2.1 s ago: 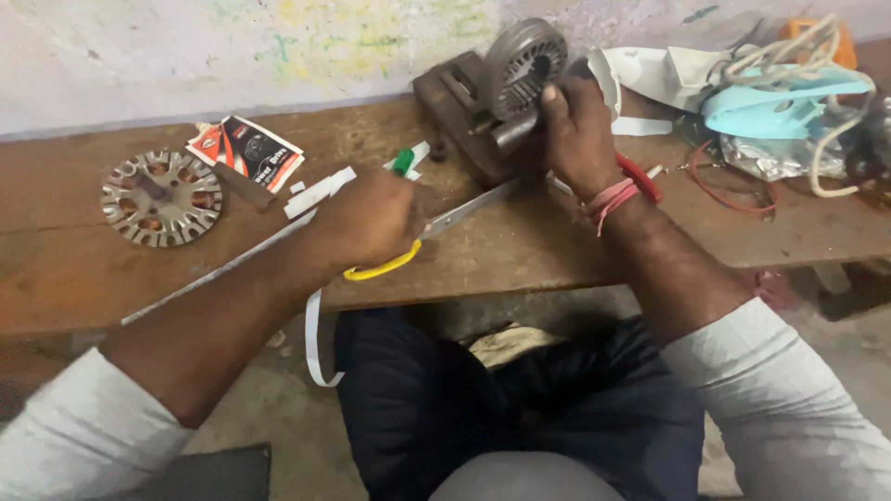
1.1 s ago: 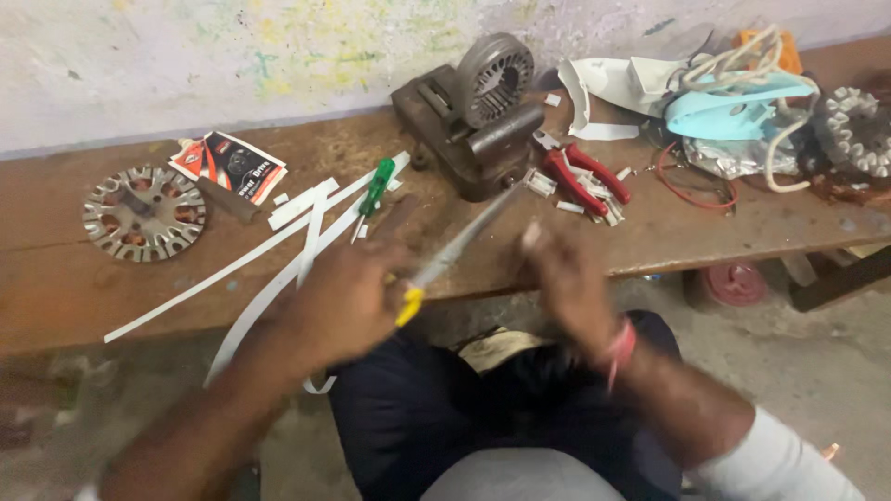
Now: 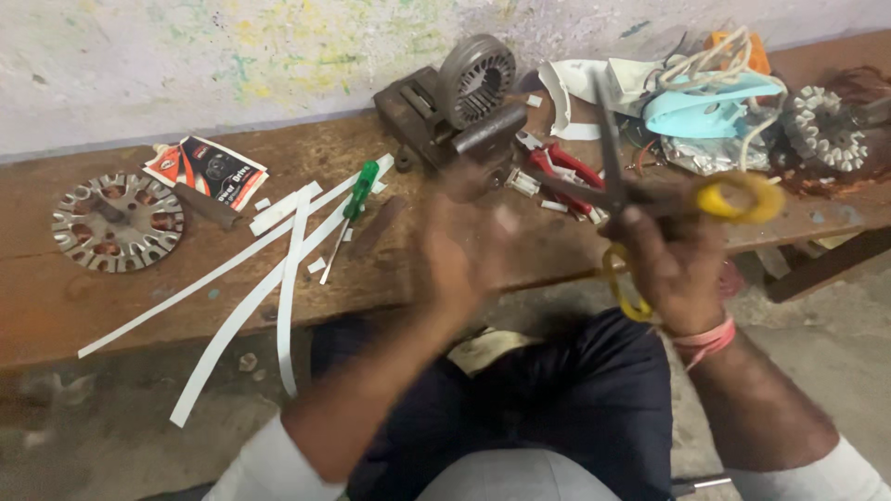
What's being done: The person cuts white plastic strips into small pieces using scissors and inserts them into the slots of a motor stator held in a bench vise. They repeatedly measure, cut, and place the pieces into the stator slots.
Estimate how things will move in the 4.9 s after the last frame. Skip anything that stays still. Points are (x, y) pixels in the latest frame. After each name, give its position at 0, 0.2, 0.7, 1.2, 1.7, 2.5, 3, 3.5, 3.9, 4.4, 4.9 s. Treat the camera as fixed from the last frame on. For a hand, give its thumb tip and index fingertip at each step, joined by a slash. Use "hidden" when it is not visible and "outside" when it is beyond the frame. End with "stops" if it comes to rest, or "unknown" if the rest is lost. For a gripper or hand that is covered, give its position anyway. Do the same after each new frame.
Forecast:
yellow-handled scissors: (617, 202) (612, 193) (580, 187) (550, 211) (528, 189) (533, 188) (511, 178) (535, 179) (541, 179) (548, 177) (547, 185)
dark metal bench vise: (457, 134) (447, 132) (452, 149) (438, 174) (437, 172) (442, 178) (440, 170) stops
round slotted motor stator: (477, 81) (468, 79) (457, 96) (434, 116) (434, 112) (438, 116) (435, 112) stops
left hand: (513, 225)/(470, 177) (488, 161)/(412, 97) (465, 176)/(427, 104) (429, 201)/(421, 112) (429, 195)/(421, 116) (431, 196)/(422, 114) (431, 195)/(420, 113) (429, 193)/(417, 114) (435, 189)/(371, 141) (624, 243)/(608, 211) (546, 238)/(538, 210)
right hand: (625, 214)/(630, 182) (629, 195)/(626, 178) (595, 184)/(591, 177) (554, 217)/(544, 204) (539, 192)/(533, 184) (545, 189)/(539, 183) (522, 179)/(522, 176) (568, 140)/(580, 85) (568, 151)/(596, 129) (567, 154)/(591, 138) (575, 174)/(582, 156)

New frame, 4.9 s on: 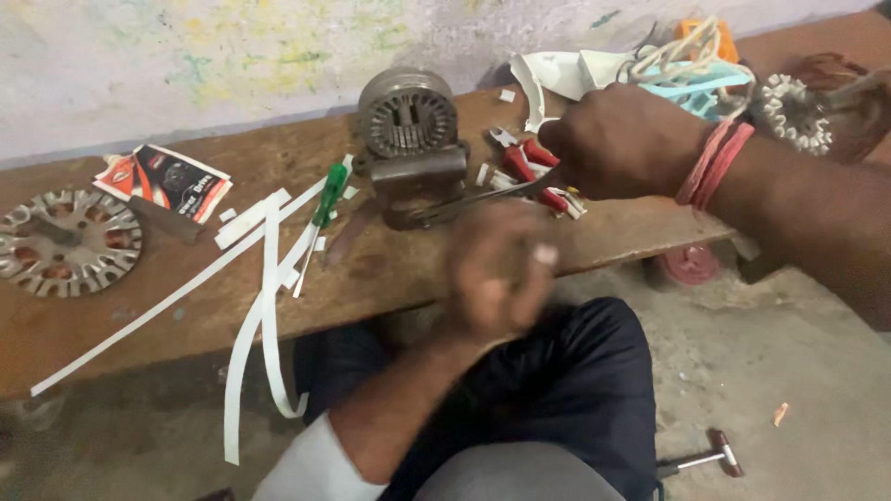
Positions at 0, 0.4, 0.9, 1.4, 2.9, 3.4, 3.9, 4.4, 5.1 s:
yellow-handled scissors: (536, 185) (548, 199) (601, 186) (604, 181) (564, 147) stops
dark metal bench vise: (418, 178) (419, 170) (424, 168) (422, 174) (403, 165) (407, 164) (416, 164) (412, 171) (412, 171)
round slotted motor stator: (408, 114) (412, 109) (418, 105) (414, 108) (394, 99) (397, 101) stops
wide white plastic strip: (259, 306) (259, 306) (259, 306) (259, 306) (259, 306) (259, 306) (259, 306) (259, 306) (271, 276)
curled white plastic strip: (270, 306) (270, 306) (270, 306) (270, 306) (270, 306) (270, 306) (270, 306) (270, 306) (237, 352)
left hand: (536, 244)/(528, 215) (441, 162)/(380, 96) (440, 187)/(382, 115) (437, 194)/(377, 115) (424, 175)/(378, 112) (433, 178)/(377, 113) (428, 171)/(370, 107) (272, 265)/(244, 255) (262, 291)/(239, 289)
right hand: (564, 173)/(570, 153) (566, 184)/(583, 173) (624, 180)/(635, 169) (627, 185)/(633, 173) (508, 217)/(495, 175) (502, 227)/(489, 196) (561, 174)/(566, 169) (561, 177)/(557, 173) (562, 182)/(559, 172)

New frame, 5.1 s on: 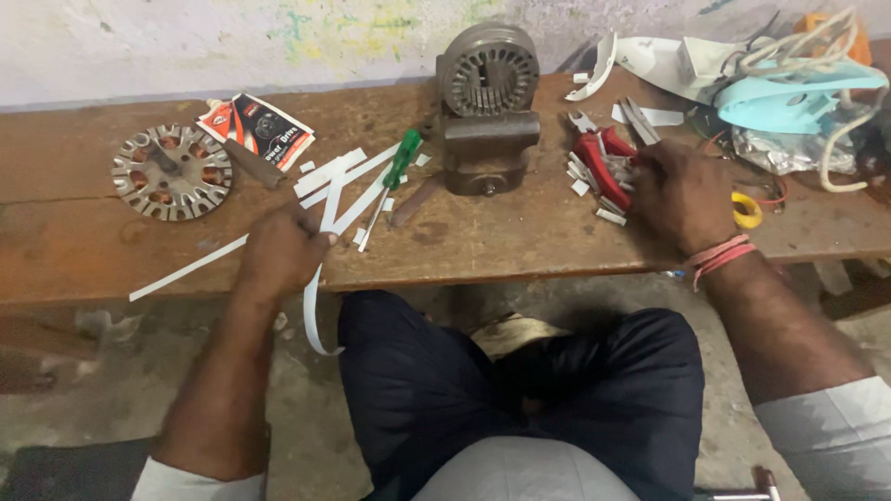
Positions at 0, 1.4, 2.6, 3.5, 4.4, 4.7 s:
wide white plastic strip: (345, 220) (334, 259) (393, 117) (348, 192) (348, 192) (361, 171)
curled white plastic strip: (316, 271) (317, 259) (333, 150) hidden (409, 191) (412, 194)
left hand: (331, 239)/(311, 234) (286, 308)/(318, 266) (340, 151)/(343, 143) unknown

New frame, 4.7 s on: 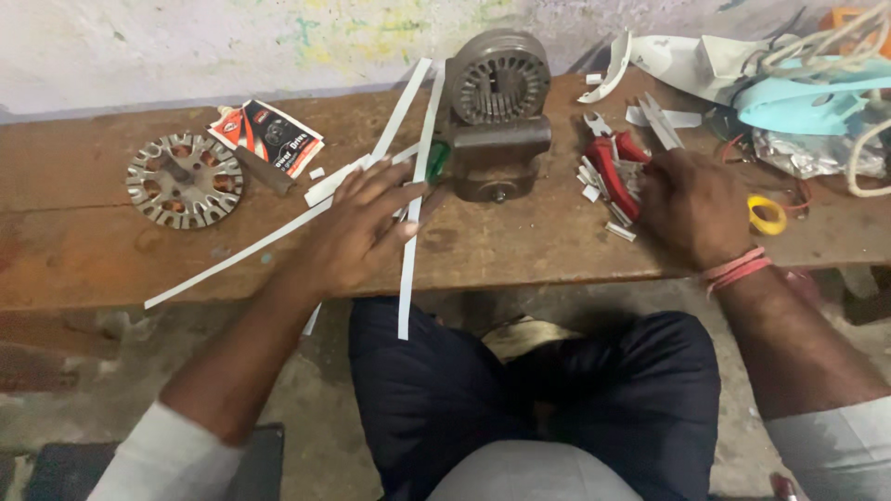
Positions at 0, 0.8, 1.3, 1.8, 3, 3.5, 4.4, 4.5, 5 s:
red-handled cutting pliers: (614, 159) (616, 151) (650, 138) stops
wide white plastic strip: (365, 181) (346, 210) stops
curled white plastic strip: (416, 203) (349, 197) stops
small white plastic piece: hidden hidden (615, 226) (584, 201) hidden hidden hidden hidden hidden
left hand: (409, 231)/(417, 193) (545, 267)/(547, 243) (602, 224)/(610, 211) (573, 200)/(573, 205) (573, 205)/(571, 201) stops
right hand: (648, 180)/(653, 169) (626, 189)/(641, 159) (666, 156)/(679, 133) (601, 208)/(601, 188) (571, 354)/(575, 352) (526, 337)/(527, 326) (548, 314)/(551, 316) (537, 323)/(541, 324) (529, 337)/(532, 340)

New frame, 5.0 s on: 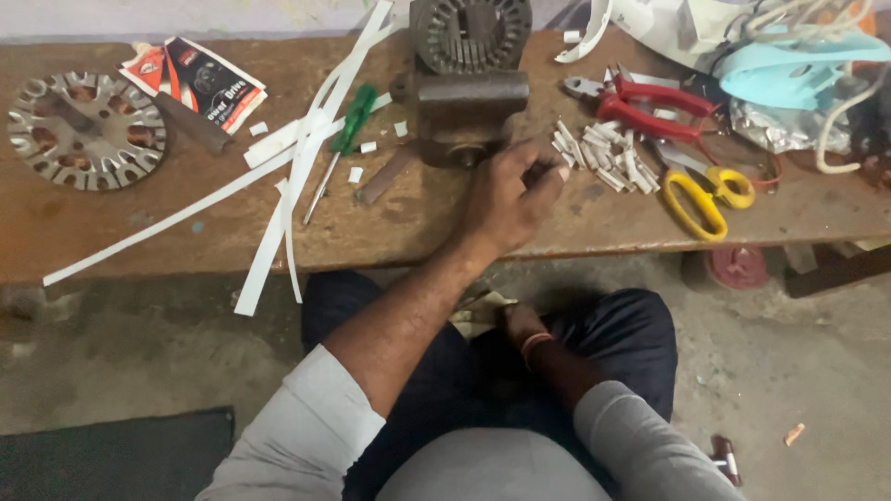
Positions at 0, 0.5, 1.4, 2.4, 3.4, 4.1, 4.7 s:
red-handled cutting pliers: (642, 107) (642, 107) (642, 107) (642, 107) (642, 107) (640, 64) (655, 68)
small white plastic piece: hidden hidden (557, 151) (567, 155) (530, 167) (534, 183) (531, 174)
left hand: (561, 169)/(558, 162) (556, 158)/(558, 149) (548, 158)/(544, 150) (555, 157)/(546, 155) (513, 179)/(511, 166) (532, 195)/(525, 178) (519, 182)/(527, 165)
right hand: (495, 308)/(498, 311) (528, 305)/(524, 305) (569, 156)/(566, 161) (600, 144)/(581, 152) (667, 109)/(685, 92) (663, 84)/(671, 75) (575, 106)/(580, 85)

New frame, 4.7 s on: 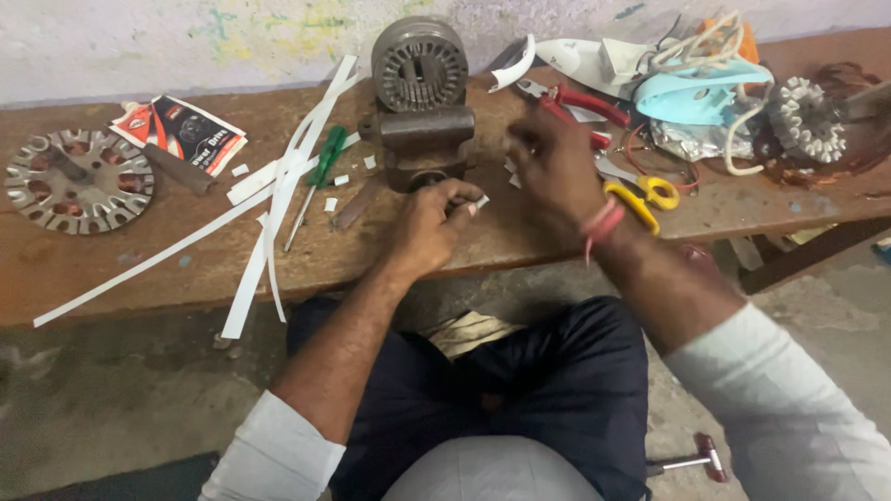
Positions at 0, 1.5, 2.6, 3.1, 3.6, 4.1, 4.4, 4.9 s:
yellow-handled scissors: (618, 175) (618, 175) (618, 175) (618, 175) (618, 175) (618, 175) (613, 186) (675, 168)
curved white plastic casing fragment: (518, 65) (806, 115) (643, 338) stops
left hand: (471, 209)/(477, 194) (470, 208)/(479, 193) (484, 208)/(485, 201) (478, 215)/(479, 209) (475, 222)/(478, 201) (487, 246)/(484, 223) (486, 248)/(487, 215) (483, 250)/(482, 216)
right hand: (511, 143)/(513, 126) (639, 116)/(638, 92) (500, 213)/(501, 211) (499, 217)/(500, 206) (501, 235)/(492, 217) (579, 149)/(592, 139) (584, 167)/(606, 145) (671, 181)/(672, 149)

